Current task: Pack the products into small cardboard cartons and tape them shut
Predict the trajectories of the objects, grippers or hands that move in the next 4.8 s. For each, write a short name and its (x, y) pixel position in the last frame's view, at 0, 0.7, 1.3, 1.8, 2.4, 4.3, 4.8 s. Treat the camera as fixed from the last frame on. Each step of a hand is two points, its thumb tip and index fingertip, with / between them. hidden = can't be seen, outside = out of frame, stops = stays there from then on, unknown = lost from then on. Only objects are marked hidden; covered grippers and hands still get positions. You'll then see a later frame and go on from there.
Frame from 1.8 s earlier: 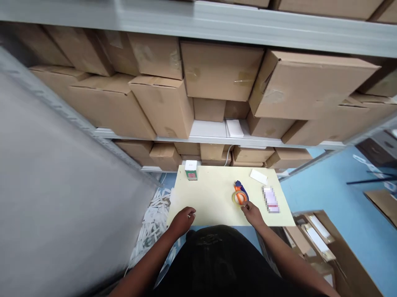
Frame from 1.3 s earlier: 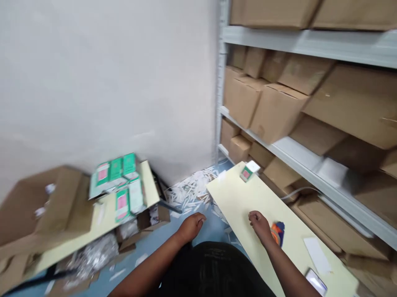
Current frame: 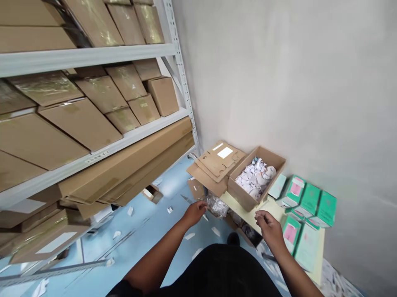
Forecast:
small cardboard carton with white labels: (220, 161) (220, 161) (219, 155) (228, 140) (289, 206) hidden hidden
left hand: (206, 207)/(208, 206) (203, 160)/(202, 156) (206, 155)/(207, 156) (197, 137)/(202, 139) (241, 186)/(251, 186) unknown
right hand: (258, 215)/(255, 215) (230, 171)/(230, 175) (228, 168)/(228, 173) (235, 153)/(246, 152) (294, 234)/(305, 233) unknown

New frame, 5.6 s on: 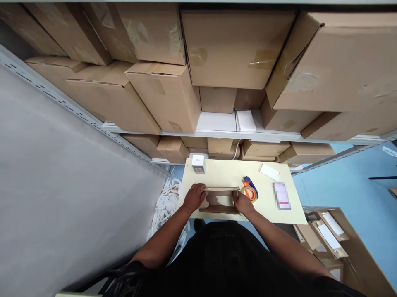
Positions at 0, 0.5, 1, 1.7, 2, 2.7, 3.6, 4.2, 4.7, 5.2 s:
orange and blue tape dispenser: (249, 190) (249, 190) (249, 190) (230, 192) (217, 194) (215, 197) (225, 193) (268, 198) (251, 200) (263, 203)
small cardboard carton with white labels: (220, 200) (220, 197) (219, 196) (214, 198) (211, 203) (210, 204) (221, 201) (227, 198) stops
left hand: (205, 193)/(207, 187) (207, 208)/(207, 194) (207, 198)/(209, 194) (207, 195)/(212, 198) (206, 194)/(208, 198) (195, 198)/(198, 202) (215, 210)/(211, 191) (215, 209)/(212, 189) stops
right hand: (236, 198)/(235, 195) (233, 194)/(232, 193) (251, 192)/(255, 189) (234, 200)/(233, 188) (224, 202)/(219, 191) (222, 206)/(217, 192) (232, 201)/(228, 189) (275, 206)/(270, 190) (258, 206)/(252, 195) (266, 205)/(267, 200)

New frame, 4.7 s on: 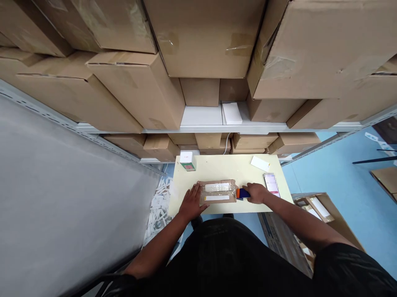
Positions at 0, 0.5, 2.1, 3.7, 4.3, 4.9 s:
orange and blue tape dispenser: (243, 193) (254, 196) (252, 190) stops
small cardboard carton with white labels: (217, 192) (217, 192) (216, 191) (222, 200) outside outside
left hand: (208, 205)/(202, 184) (207, 205)/(202, 184) (197, 187)/(199, 186) (208, 213)/(208, 211) outside unknown
right hand: (249, 199)/(243, 188) (257, 197)/(257, 192) (235, 183)/(232, 186) unknown

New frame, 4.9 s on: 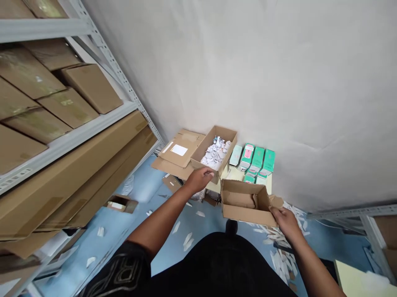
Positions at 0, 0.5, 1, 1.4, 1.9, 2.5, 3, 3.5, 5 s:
small cardboard carton with white labels: (247, 204) (249, 184) (245, 180) (239, 177) (239, 178) (251, 200) outside outside outside
crumpled white packing paper: hidden hidden hidden (214, 144) (212, 145) (248, 198) (338, 282) outside outside
right hand: (270, 207)/(269, 216) (268, 182)/(267, 190) (264, 184)/(264, 193) (258, 184)/(258, 194) (258, 186)/(256, 194) (273, 214)/(269, 223) outside outside outside

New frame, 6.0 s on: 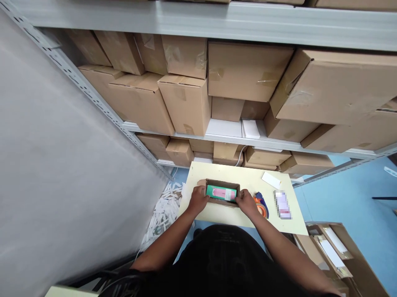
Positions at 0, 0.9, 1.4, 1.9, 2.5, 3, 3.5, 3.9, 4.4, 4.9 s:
small cardboard carton with white labels: (221, 194) (226, 204) (202, 248) outside outside outside outside outside outside outside
green and pink product box: (221, 193) (223, 200) (196, 234) outside outside outside outside outside outside outside
left hand: (207, 197)/(205, 188) (215, 210)/(213, 208) (185, 284)/(186, 269) outside outside unknown
right hand: (238, 199)/(240, 196) (242, 202)/(243, 206) (217, 223)/(223, 226) outside outside outside outside outside outside outside

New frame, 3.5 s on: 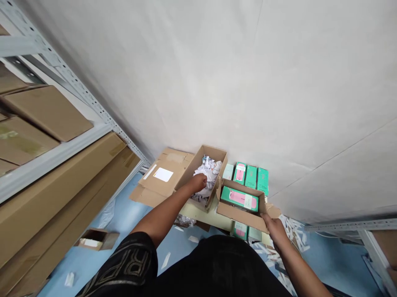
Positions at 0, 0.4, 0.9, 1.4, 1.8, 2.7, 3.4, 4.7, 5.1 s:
small cardboard carton with white labels: (243, 205) (236, 205) (246, 224) outside outside outside outside outside outside
green and pink product box: (240, 199) (238, 198) (253, 218) (336, 291) outside outside outside outside outside
crumpled white packing paper: (205, 177) (212, 182) (243, 214) (336, 286) outside outside outside outside hidden
left hand: (208, 182)/(208, 181) (214, 193)/(214, 194) (236, 219)/(242, 219) (310, 269)/(307, 253) outside outside outside outside outside
right hand: (262, 213)/(259, 221) (255, 211)/(254, 220) (268, 237)/(265, 247) outside outside unknown

